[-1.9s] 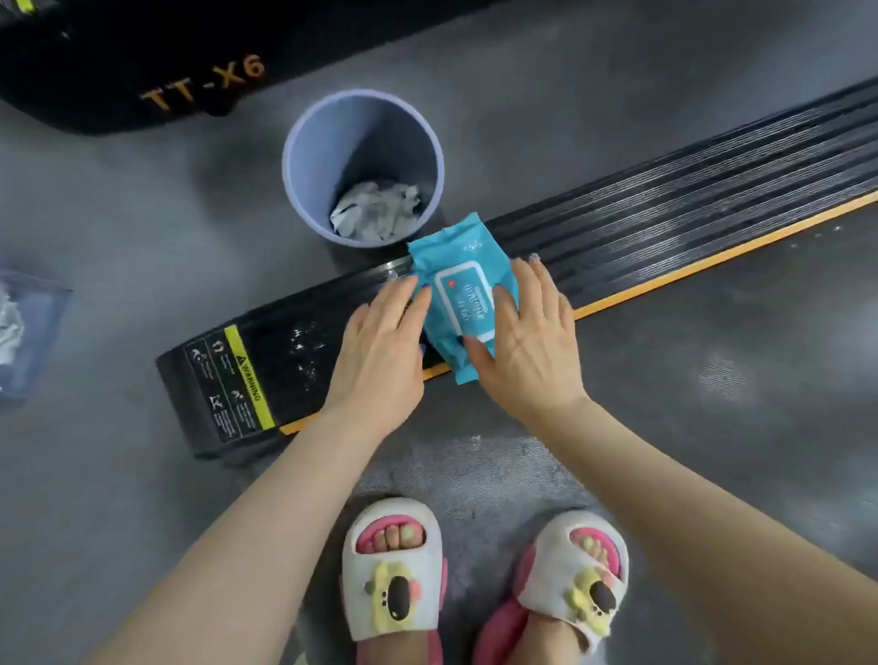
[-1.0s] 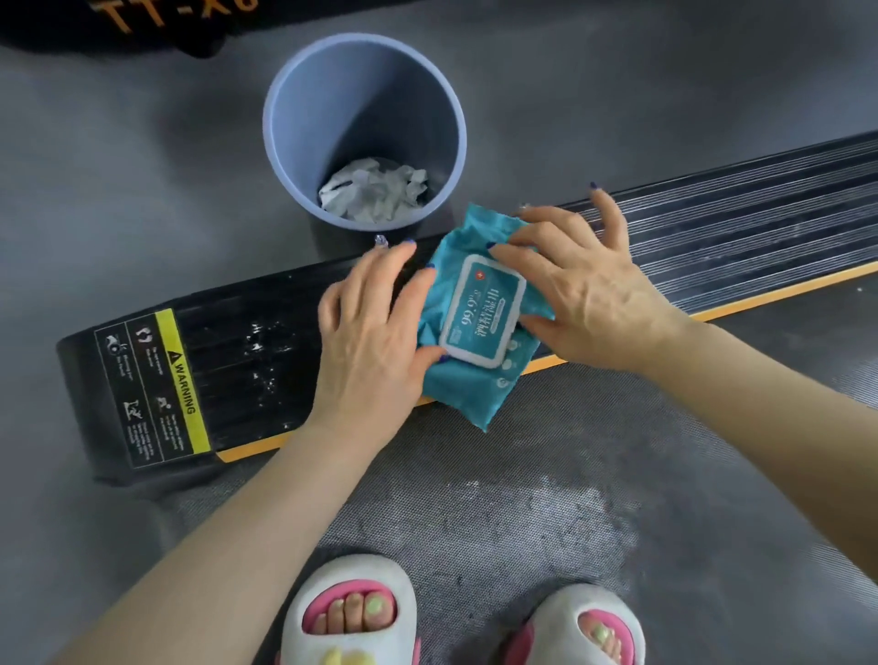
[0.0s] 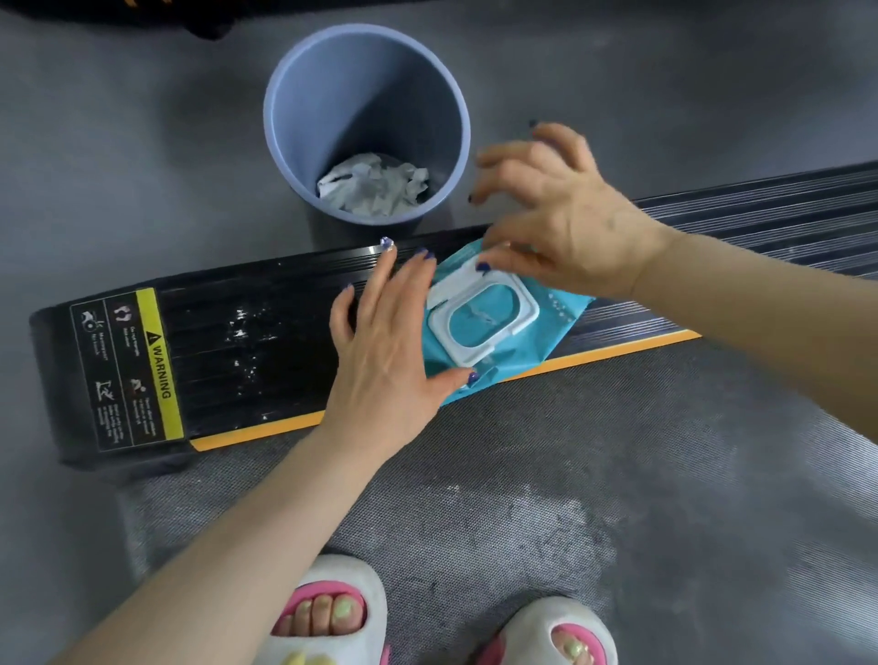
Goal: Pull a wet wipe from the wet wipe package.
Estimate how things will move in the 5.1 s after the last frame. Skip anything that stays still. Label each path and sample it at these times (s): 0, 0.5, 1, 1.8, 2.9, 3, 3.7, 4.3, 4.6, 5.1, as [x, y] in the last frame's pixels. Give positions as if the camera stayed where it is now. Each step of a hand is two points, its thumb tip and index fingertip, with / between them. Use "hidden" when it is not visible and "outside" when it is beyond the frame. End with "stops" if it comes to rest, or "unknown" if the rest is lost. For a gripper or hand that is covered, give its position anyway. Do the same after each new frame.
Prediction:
teal wet wipe package with white flip lid: [494, 318] [481, 317] [485, 318] [481, 324] [481, 323] [484, 326] [489, 325] [491, 320] [497, 320] [510, 325]
left hand: [466, 371]/[426, 265] [448, 335]/[437, 261] [442, 338]/[456, 312] [444, 341]/[430, 340] [440, 341]/[427, 342] [439, 340]/[427, 341] [459, 353]/[440, 343] [469, 354]/[442, 340] [473, 355]/[445, 341] [485, 355]/[456, 335]
right hand: [477, 246]/[497, 237] [476, 321]/[501, 304] [469, 335]/[471, 344] [486, 305]/[499, 336] [491, 318]/[494, 332] [492, 327]/[493, 340] [494, 322]/[500, 336] [504, 325]/[510, 333] [505, 327]/[514, 321] [519, 350]/[532, 335]

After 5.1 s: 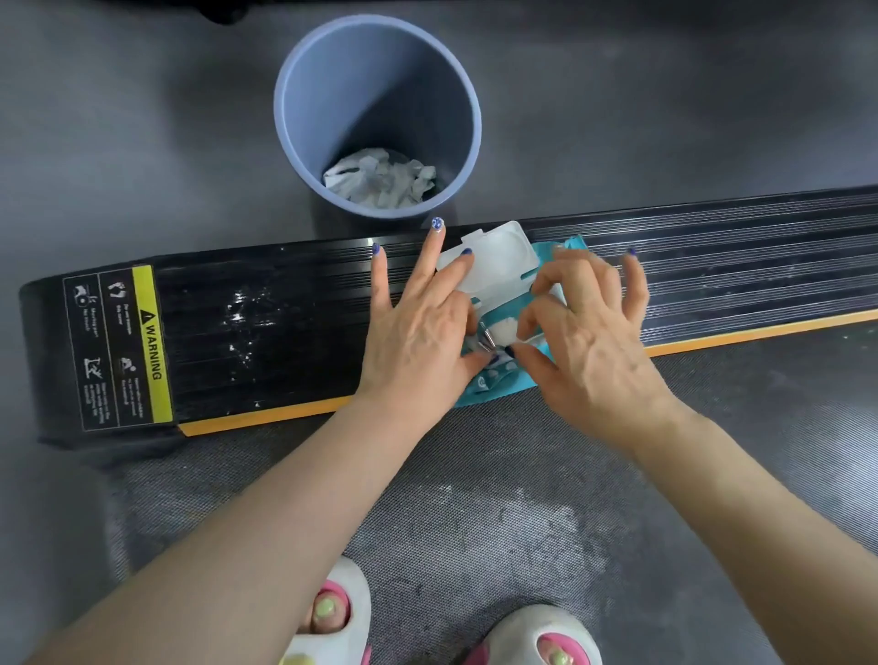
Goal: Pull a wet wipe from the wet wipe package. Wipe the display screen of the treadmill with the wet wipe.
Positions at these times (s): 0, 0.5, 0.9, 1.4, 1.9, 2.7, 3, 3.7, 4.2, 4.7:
teal wet wipe package with white flip lid: [513, 325] [513, 323] [524, 324] [526, 325] [531, 322] [538, 321] [522, 318] [659, 301] stops
white wet wipe: [503, 330] [503, 330] [518, 331] [525, 332] [558, 330] [722, 326] [688, 340] hidden hidden hidden
left hand: [486, 353]/[458, 331] [502, 358]/[459, 329] [502, 357]/[468, 323] [503, 357]/[470, 322] [491, 371]/[472, 325] [510, 349]/[525, 283] [480, 379]/[510, 332] unknown
right hand: [521, 350]/[536, 335] [535, 307]/[536, 323] [545, 338]/[554, 337] [557, 332]/[565, 350] [609, 315]/[636, 332] [814, 317]/[815, 339] [771, 342]/[767, 360] unknown

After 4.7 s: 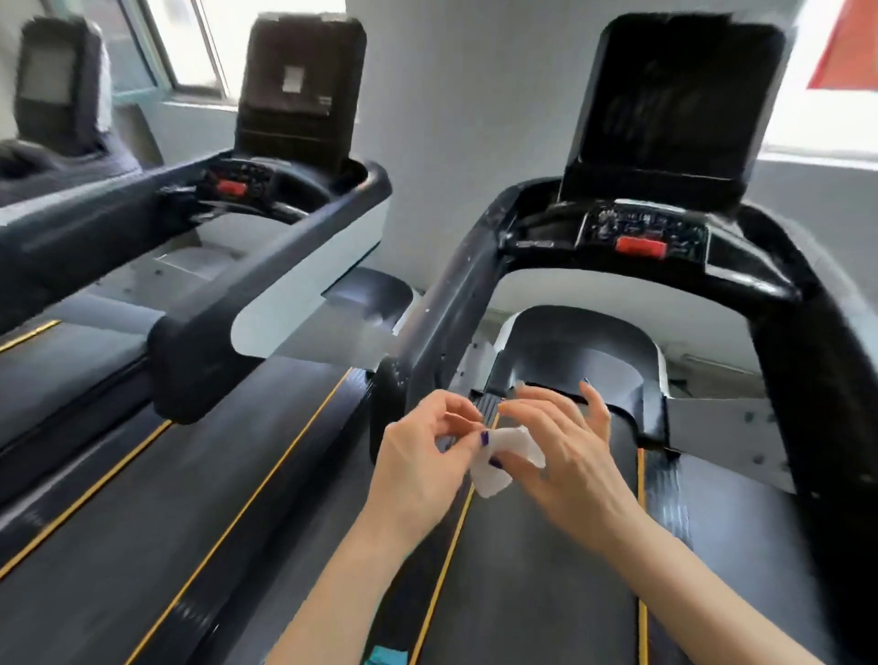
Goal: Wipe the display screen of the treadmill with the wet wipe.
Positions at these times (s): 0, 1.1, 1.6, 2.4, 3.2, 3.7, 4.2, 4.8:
white wet wipe: [499, 455] [654, 151] [639, 105] [669, 61] [623, 48] [618, 59] [613, 52] [647, 49]
left hand: [484, 435]/[483, 425] [635, 148]/[646, 130] [625, 100]/[634, 89] [617, 88]/[623, 83] [604, 93]/[602, 65] [603, 91]/[601, 71] stops
right hand: [495, 450]/[500, 412] [650, 135]/[649, 131] [642, 93]/[643, 90] [676, 51]/[672, 40] [628, 42]/[627, 37] [626, 52]/[621, 46] [621, 53]/[617, 42] [641, 59]/[650, 41]

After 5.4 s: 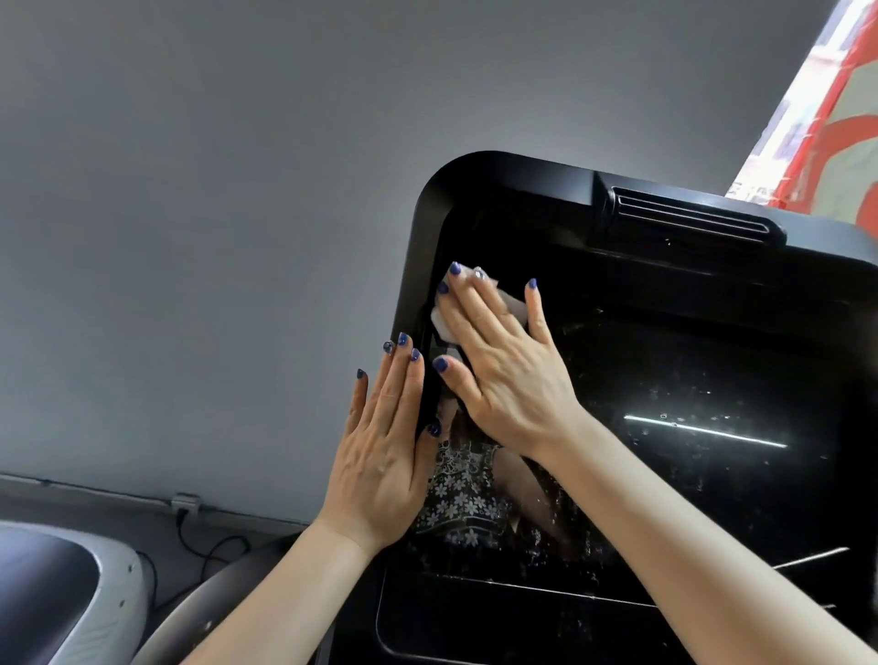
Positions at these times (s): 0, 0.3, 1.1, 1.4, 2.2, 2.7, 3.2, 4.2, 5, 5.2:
white wet wipe: [469, 304] [469, 318] [507, 315] [531, 351] [524, 283] [632, 293] [609, 379] [621, 322] [697, 305] [683, 355]
left hand: [431, 416]/[412, 352] [428, 418]/[412, 352] [432, 417]/[415, 348] [447, 411]/[426, 346] [444, 421]/[437, 356] [451, 421]/[439, 359] [452, 422]/[444, 358] [460, 424]/[458, 364] [471, 432]/[459, 364] [474, 434]/[464, 366]
right hand: [440, 349]/[448, 282] [448, 357]/[448, 294] [482, 360]/[494, 294] [508, 390]/[516, 325] [501, 315]/[507, 257] [621, 314]/[624, 262] [570, 420]/[594, 353] [591, 358]/[615, 293] [677, 334]/[670, 278] [654, 398]/[664, 329]

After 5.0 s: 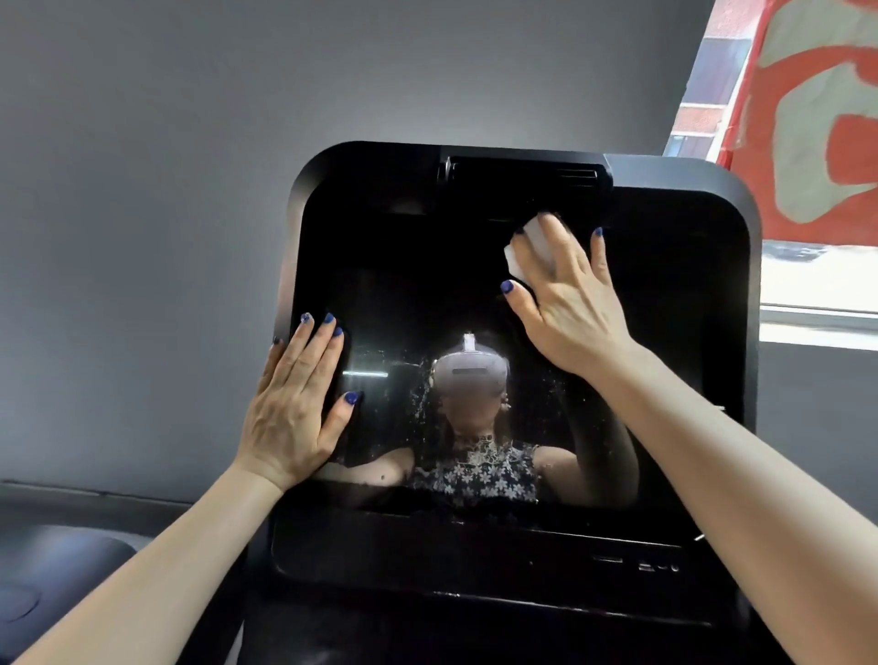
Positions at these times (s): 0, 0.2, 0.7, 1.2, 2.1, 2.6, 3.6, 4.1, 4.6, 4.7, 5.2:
white wet wipe: [535, 252] [528, 299] [545, 302] [565, 276] [607, 263] [606, 270] [679, 288] [674, 310] [660, 378] [651, 333] [627, 394]
left hand: [345, 386]/[332, 328] [346, 387]/[335, 329] [345, 388]/[337, 332] [372, 427]/[362, 366] [405, 474]/[393, 415] stops
right hand: [510, 279]/[518, 231] [502, 341]/[515, 278] [520, 343]/[535, 280] [538, 314]/[548, 258] [591, 297]/[598, 235] [584, 309]/[594, 247] [664, 328]/[672, 264] [651, 343]/[669, 283] [623, 422]/[643, 357] [615, 372]/[639, 311] [586, 438]/[609, 376]

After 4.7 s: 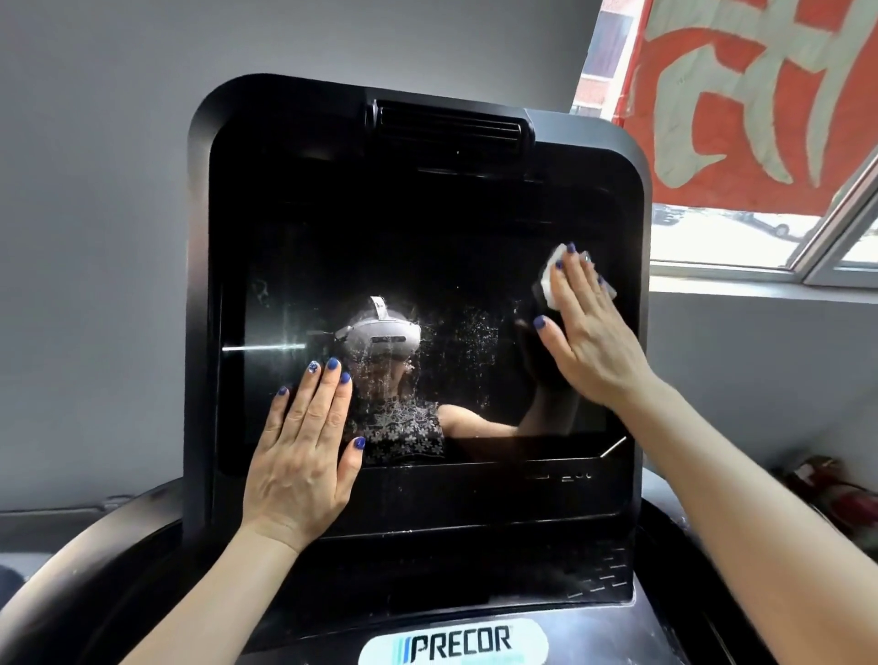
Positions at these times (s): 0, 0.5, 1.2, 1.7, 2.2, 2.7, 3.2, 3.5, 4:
white wet wipe: [569, 280] [550, 335] [512, 294] [494, 342] [475, 253] [449, 281] [408, 325] [384, 281] [369, 345]
left hand: [353, 431]/[335, 371] [354, 430]/[334, 372] [353, 432]/[335, 374] [301, 427]/[305, 368] [273, 425]/[272, 363] [270, 426]/[274, 367] [262, 424]/[254, 365] [256, 428]/[233, 370] [255, 431]/[231, 371]
right hand: [541, 316]/[558, 261] [518, 377]/[534, 321] [477, 335]/[495, 277] [462, 390]/[476, 326] [424, 289]/[459, 232] [409, 327]/[428, 263] [373, 379]/[385, 310] [335, 334]/[360, 262] [333, 380]/[346, 337]

